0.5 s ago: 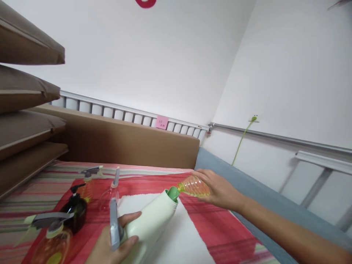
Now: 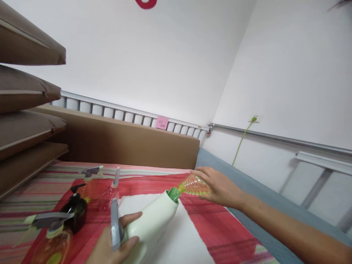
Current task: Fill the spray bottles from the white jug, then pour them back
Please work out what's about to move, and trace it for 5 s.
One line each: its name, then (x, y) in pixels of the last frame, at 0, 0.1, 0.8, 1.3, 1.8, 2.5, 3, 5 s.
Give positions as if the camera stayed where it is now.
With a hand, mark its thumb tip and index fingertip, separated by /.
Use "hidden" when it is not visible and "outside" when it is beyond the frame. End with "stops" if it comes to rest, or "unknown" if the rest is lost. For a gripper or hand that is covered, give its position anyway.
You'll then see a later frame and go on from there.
white jug with green spout: (151, 226) (151, 226) (151, 226) (151, 227) (151, 226) (153, 226) (150, 226) (156, 201)
yellow ribbed spray bottle: (195, 186) (195, 185) (195, 184) (195, 184) (191, 184) (180, 184) (178, 184) hidden
grey trigger spray head with tube: (116, 226) (116, 226) (116, 226) (116, 227) (117, 226) (118, 225) (117, 224) (140, 201)
left hand: (138, 233)/(138, 216) (138, 233)/(139, 217) (140, 232)/(139, 217) (139, 232)/(138, 217) (140, 234)/(139, 217) (138, 236)/(140, 215) (136, 235)/(139, 216) (154, 198)/(150, 191)
right hand: (202, 193)/(191, 172) (202, 193)/(191, 171) (204, 189)/(192, 169) (203, 188)/(190, 169) (202, 187)/(187, 170) (194, 184)/(175, 175) (196, 176)/(177, 171) unknown

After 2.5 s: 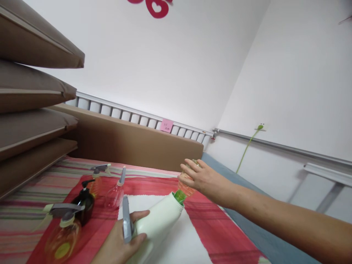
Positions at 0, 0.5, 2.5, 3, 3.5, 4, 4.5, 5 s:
white jug with green spout: (157, 225) (155, 225) (159, 202) (157, 204) stops
yellow ribbed spray bottle: (190, 184) (190, 183) hidden hidden (133, 253) (120, 218) (113, 232) (106, 246)
grey trigger spray head with tube: (127, 220) (126, 219) (143, 200) (129, 207) (105, 203) (100, 211) (98, 226) (100, 224)
left hand: (145, 232)/(147, 213) (144, 231)/(146, 213) (159, 198)/(154, 192) (147, 206)/(141, 197) (114, 216)/(112, 212) (103, 223)/(104, 216) (95, 237)/(101, 227) (101, 222)/(101, 213)
right hand: (200, 187)/(181, 177) (202, 179)/(183, 174) unknown

